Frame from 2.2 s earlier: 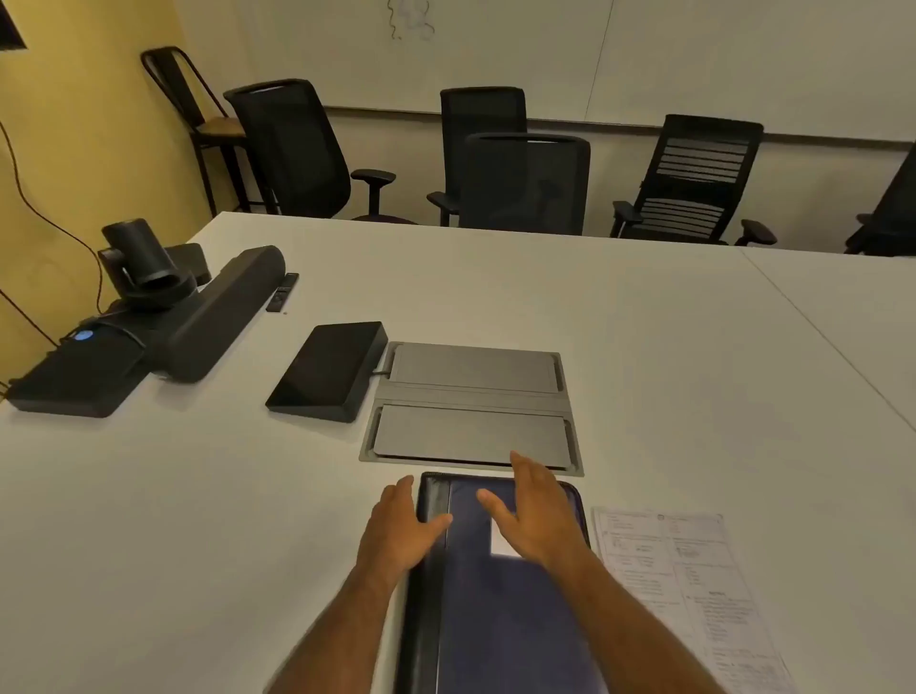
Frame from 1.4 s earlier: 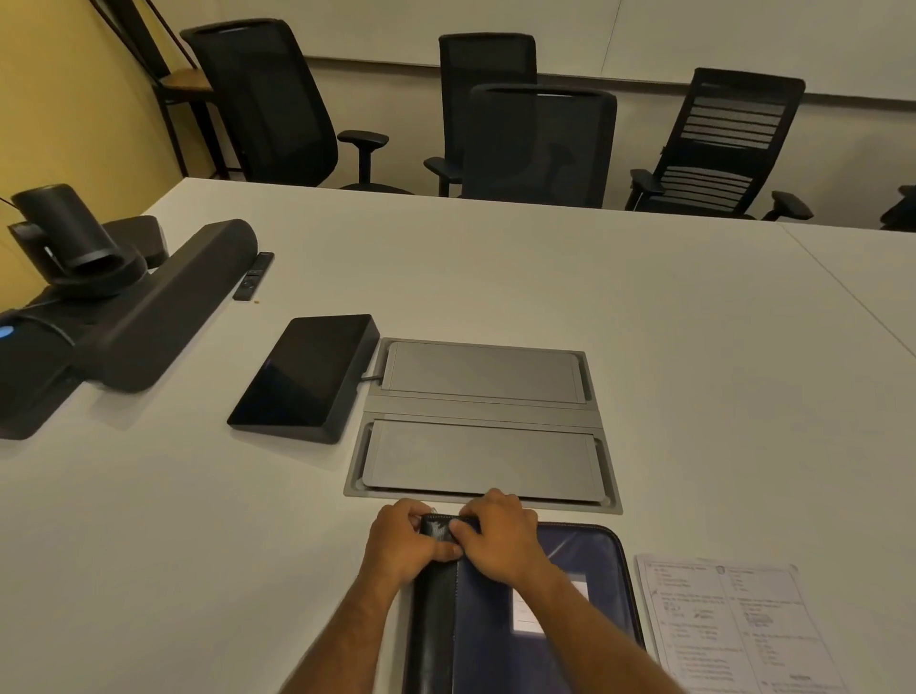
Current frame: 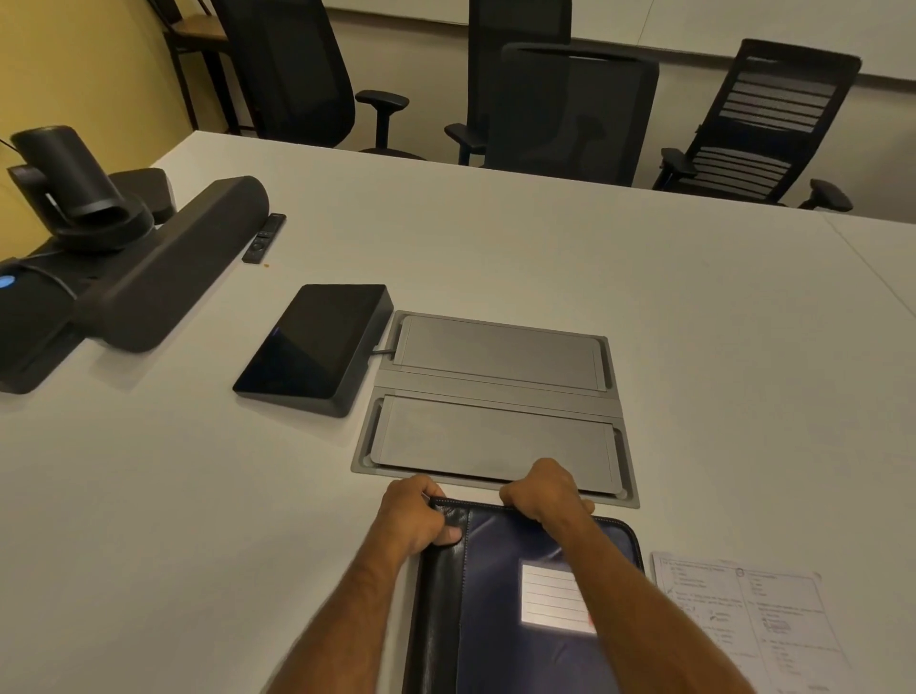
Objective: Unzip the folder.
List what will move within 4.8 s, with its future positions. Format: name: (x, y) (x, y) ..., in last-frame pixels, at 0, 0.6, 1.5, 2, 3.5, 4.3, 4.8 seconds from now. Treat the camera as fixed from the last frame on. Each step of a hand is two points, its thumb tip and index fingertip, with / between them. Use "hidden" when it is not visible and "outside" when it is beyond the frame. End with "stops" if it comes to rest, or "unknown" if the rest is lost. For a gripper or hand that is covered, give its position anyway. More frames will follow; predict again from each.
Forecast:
navy blue zip folder: (527, 630) (531, 630) (536, 647) (539, 651) outside outside outside
left hand: (454, 537)/(445, 505) (455, 538)/(444, 506) (461, 533)/(449, 492) (569, 616)/(580, 508) (558, 663)/(569, 580) outside/(568, 682) outside/(567, 681)
right hand: (504, 496)/(521, 495) (586, 513)/(604, 508) (655, 568)/(657, 580) (647, 566)/(641, 569) outside outside outside

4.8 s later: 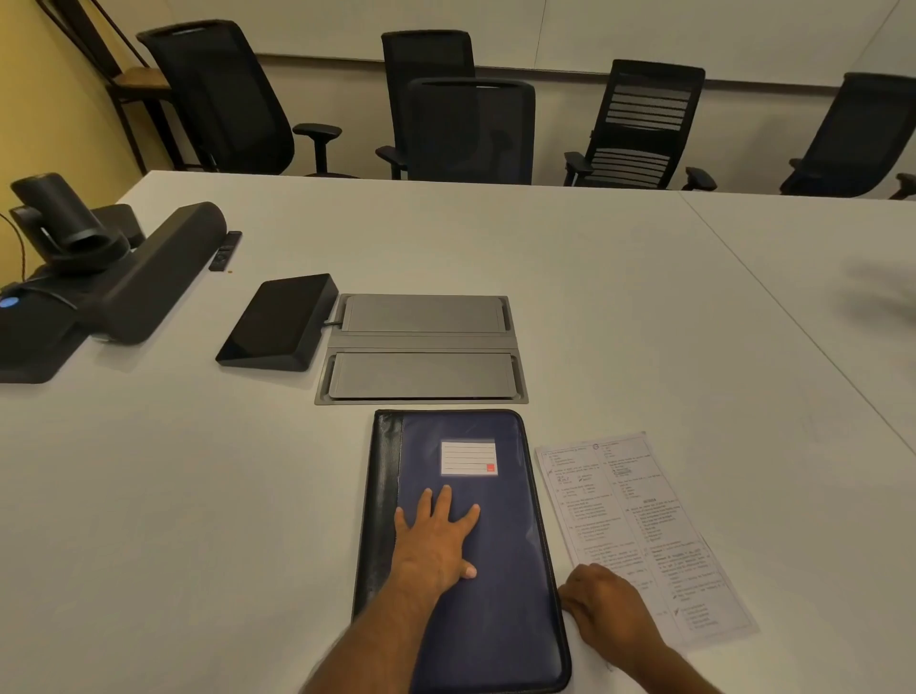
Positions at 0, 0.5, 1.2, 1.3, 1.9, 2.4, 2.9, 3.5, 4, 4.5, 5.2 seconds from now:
left hand: (471, 569)/(472, 501) (471, 567)/(472, 502) (449, 628)/(455, 551) (446, 646)/(452, 563) outside/(443, 589) outside/(441, 597) outside/(440, 595) outside/(443, 594) outside/(441, 601) outside/(440, 601) outside
right hand: (565, 601)/(566, 611) (563, 672)/(562, 663) (569, 634)/(563, 636) (571, 634)/(569, 643) (575, 661)/(571, 669) outside outside outside/(502, 678) outside outside/(462, 693) outside

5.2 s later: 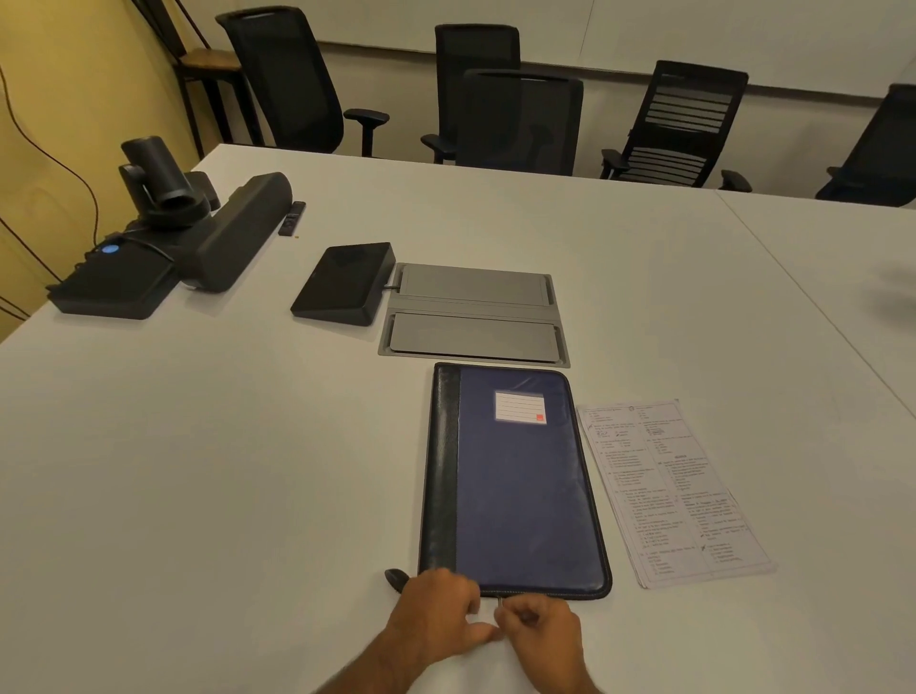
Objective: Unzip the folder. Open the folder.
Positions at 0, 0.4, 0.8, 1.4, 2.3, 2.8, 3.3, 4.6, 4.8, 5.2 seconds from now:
navy blue zip folder: (511, 472) (510, 473) (510, 474) (512, 473) (513, 474) (513, 472) (513, 476) (433, 480) (427, 478) (418, 476)
left hand: (500, 627)/(472, 609) (499, 603)/(492, 608) (495, 595)/(481, 600) (452, 615)/(438, 629) (371, 629)/(363, 634) (385, 615)/(363, 617) (471, 541)/(435, 497) (348, 428)/(356, 360) (321, 455)/(315, 389) (330, 517)/(314, 466)
right hand: (495, 613)/(494, 611) (492, 603)/(484, 602) (527, 639)/(528, 614) (530, 623)/(535, 611) (532, 640)/(535, 618) (535, 652)/(538, 625) (577, 547)/(600, 538) (528, 571)/(549, 519) stops

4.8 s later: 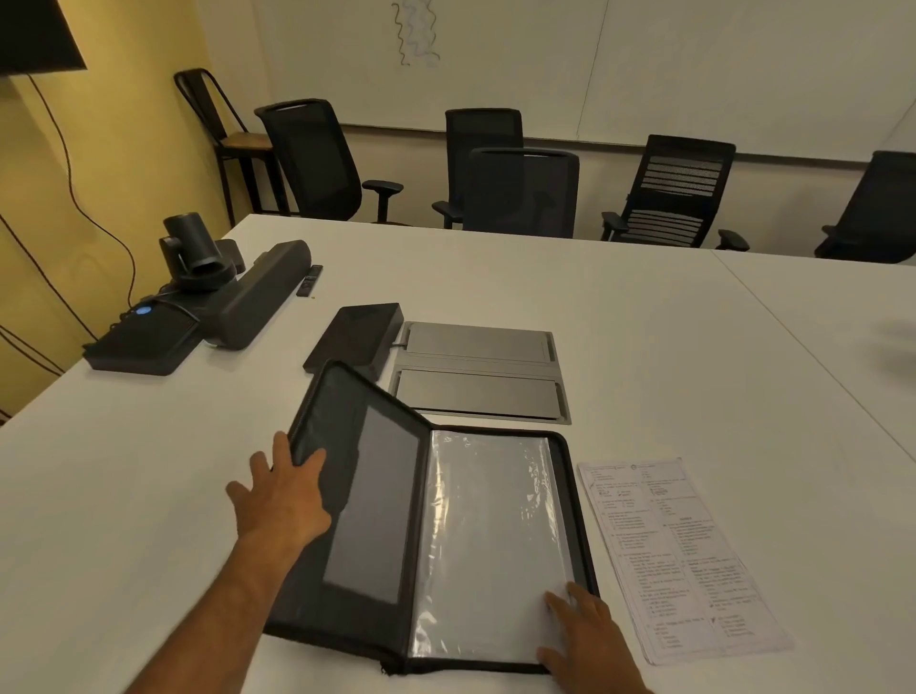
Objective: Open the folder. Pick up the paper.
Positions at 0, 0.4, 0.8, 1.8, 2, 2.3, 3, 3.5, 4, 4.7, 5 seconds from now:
navy blue zip folder: (425, 538) (418, 536) (421, 536) (427, 514) stops
printed paper sheet: (677, 552) (677, 552) (677, 552) (674, 545) (681, 549) (676, 546) (721, 469) (671, 498) (658, 506) (712, 522) (705, 513)
left hand: (322, 513)/(320, 447) (328, 578)/(316, 523) (345, 538)/(320, 519) (667, 528)/(645, 515) (650, 517)/(642, 519) (638, 529)/(634, 520) (646, 473)/(648, 472) (622, 449)/(622, 455) (613, 442)/(606, 440) (607, 571)/(527, 494) (597, 615)/(544, 512)
right hand: (531, 648)/(544, 584) (530, 649)/(543, 581) (531, 626)/(553, 572) (677, 552)/(725, 534) (676, 555)/(721, 536) (675, 555)/(707, 538) (720, 495)/(725, 482) (725, 469)/(761, 405) (702, 485)/(706, 489) (763, 551)/(763, 543) (756, 544)/(754, 534)

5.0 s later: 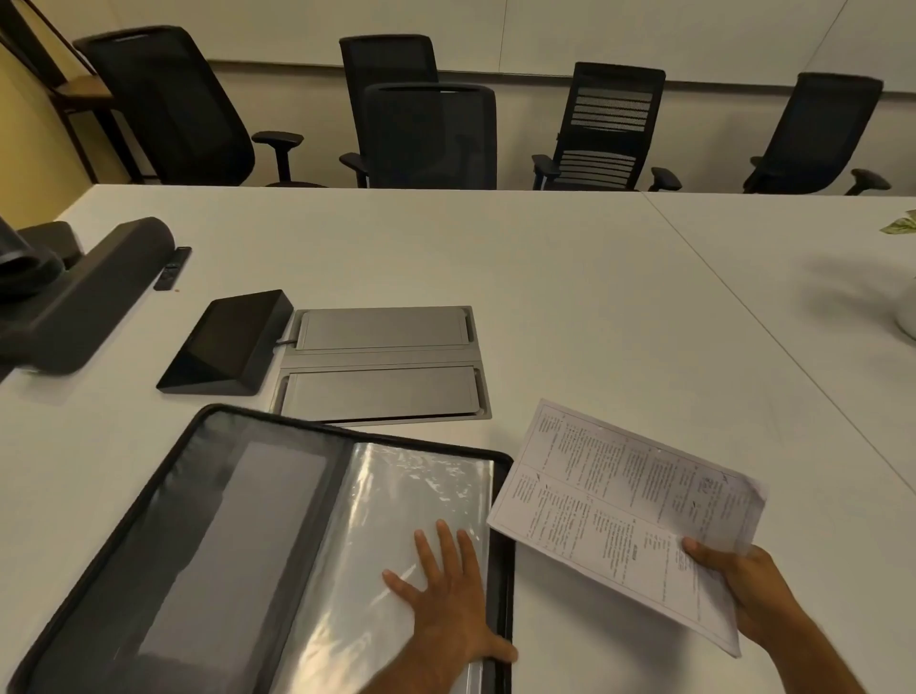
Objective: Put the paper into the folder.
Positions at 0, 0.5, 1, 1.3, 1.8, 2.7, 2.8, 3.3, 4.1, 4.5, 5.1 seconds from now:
navy blue zip folder: (312, 561) (377, 505) (392, 496) (390, 496) (389, 500) (389, 500) (389, 500) (389, 500) (392, 497) (392, 494) (394, 489)
printed paper sheet: (633, 518) (625, 531) (611, 540) (616, 544) (658, 547) (662, 541) (655, 537) (603, 561) (623, 573) (623, 565) (622, 556)
left hand: (516, 660)/(457, 537) (428, 669)/(479, 596) outside/(440, 610) (457, 659)/(447, 603) (454, 599)/(447, 598) (457, 593)/(436, 599) (457, 595)/(438, 599) (468, 666)/(466, 568) (483, 653)/(499, 604) (534, 551)/(505, 504) (505, 523)/(501, 497)
right hand: (686, 552)/(685, 534) (678, 563)/(678, 548) (668, 571)/(668, 557) (673, 576)/(674, 561) (708, 590)/(710, 574) (714, 587)/(721, 571) (708, 584)/(713, 566) (670, 588)/(665, 569) (677, 605)/(672, 583) (680, 597)/(670, 572) (678, 570)/(671, 558)

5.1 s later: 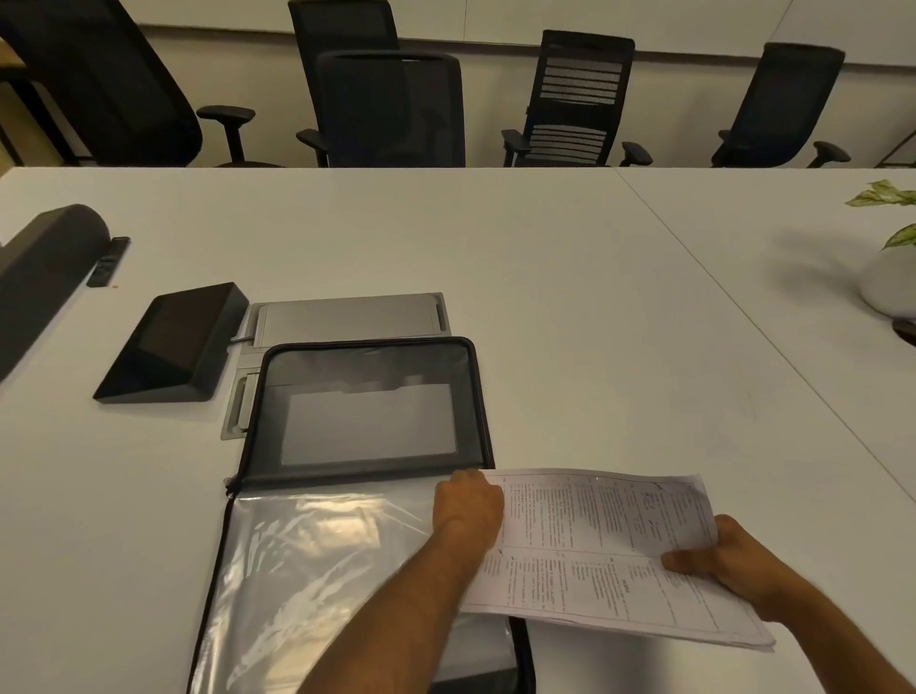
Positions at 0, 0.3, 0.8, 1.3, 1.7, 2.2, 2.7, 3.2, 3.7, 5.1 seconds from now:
printed paper sheet: (604, 552) (602, 540) (595, 535) (562, 548) (477, 560) (435, 565) (410, 568) (395, 568) (365, 576) (351, 575)
left hand: (484, 523)/(478, 495) (480, 508)/(477, 477) (482, 525)/(483, 494) (526, 576)/(487, 477) (524, 585)/(487, 483) (529, 573)/(493, 484) (411, 527)/(389, 487) (302, 590)/(220, 562) (304, 595)/(220, 561) (297, 591)/(216, 556)
right hand: (661, 566)/(654, 552) (660, 553)/(652, 545) (653, 527)/(644, 522) (631, 530)/(615, 515) (547, 548)/(539, 528) (531, 557)/(535, 533) (521, 556)/(508, 533) (506, 559)/(500, 549) (477, 563)/(468, 561) (494, 560)/(494, 553)

